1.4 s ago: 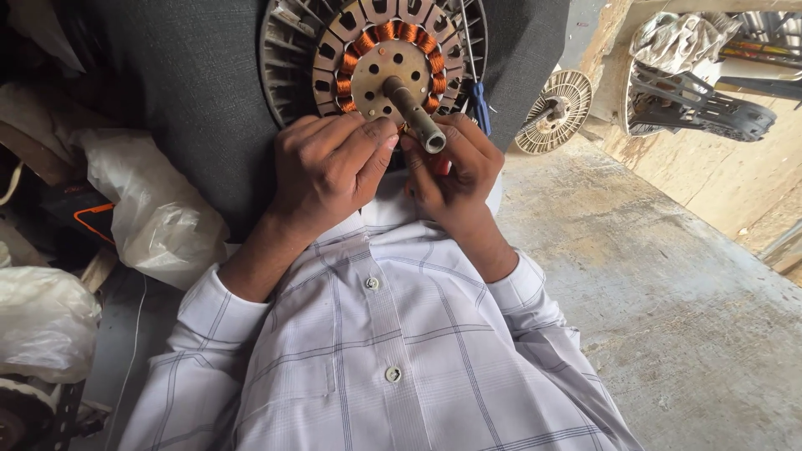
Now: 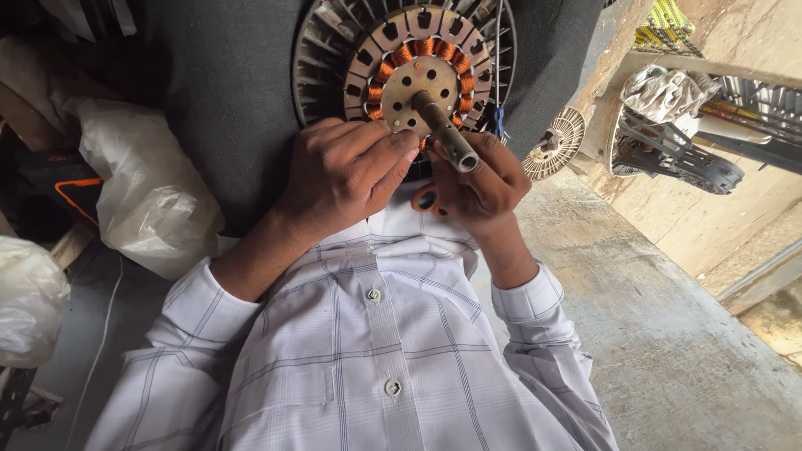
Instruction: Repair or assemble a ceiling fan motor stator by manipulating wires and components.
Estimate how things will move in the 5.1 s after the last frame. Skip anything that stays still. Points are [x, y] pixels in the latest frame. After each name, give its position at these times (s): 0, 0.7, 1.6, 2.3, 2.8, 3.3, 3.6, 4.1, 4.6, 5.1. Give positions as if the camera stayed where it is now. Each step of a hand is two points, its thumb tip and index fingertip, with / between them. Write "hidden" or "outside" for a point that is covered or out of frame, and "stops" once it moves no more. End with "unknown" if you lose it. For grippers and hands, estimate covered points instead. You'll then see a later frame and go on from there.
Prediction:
copper-wound fan stator with shaft: [420, 94] [414, 99] [411, 88] [408, 95] [417, 100] [430, 130] stops
left hand: [414, 150]/[413, 132] [411, 158]/[409, 139] [407, 149]/[403, 132] [405, 156]/[403, 134] [415, 153]/[411, 138] [393, 166]/[383, 151] [303, 149]/[255, 95] [199, 166]/[12, 75] [23, 153]/outside outside
right hand: [435, 143]/[442, 138] [423, 157]/[429, 146] [434, 154]/[468, 132] [421, 151]/[427, 142] [428, 160]/[431, 148] [443, 159]/[456, 140] [555, 155]/[564, 160] [542, 149]/[588, 125] [456, 149]/[475, 110] [496, 151]/[501, 158]

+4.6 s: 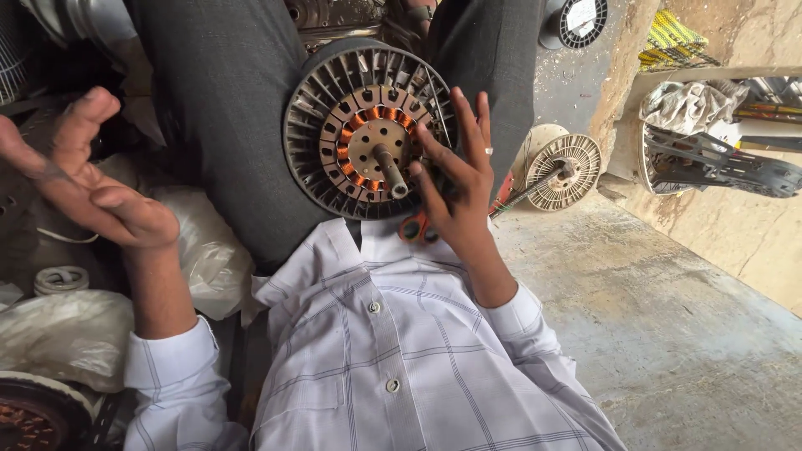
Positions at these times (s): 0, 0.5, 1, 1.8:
copper-wound fan stator with shaft: [378, 149] [378, 149] [378, 149] [400, 160]
left hand: [104, 193]/[58, 112] [81, 196]/[45, 150] [229, 154]/[218, 141] [351, 133]/[376, 132]
right hand: [418, 163]/[420, 128] [459, 161]/[463, 166] [534, 145]/[555, 125] [552, 145]/[550, 140]

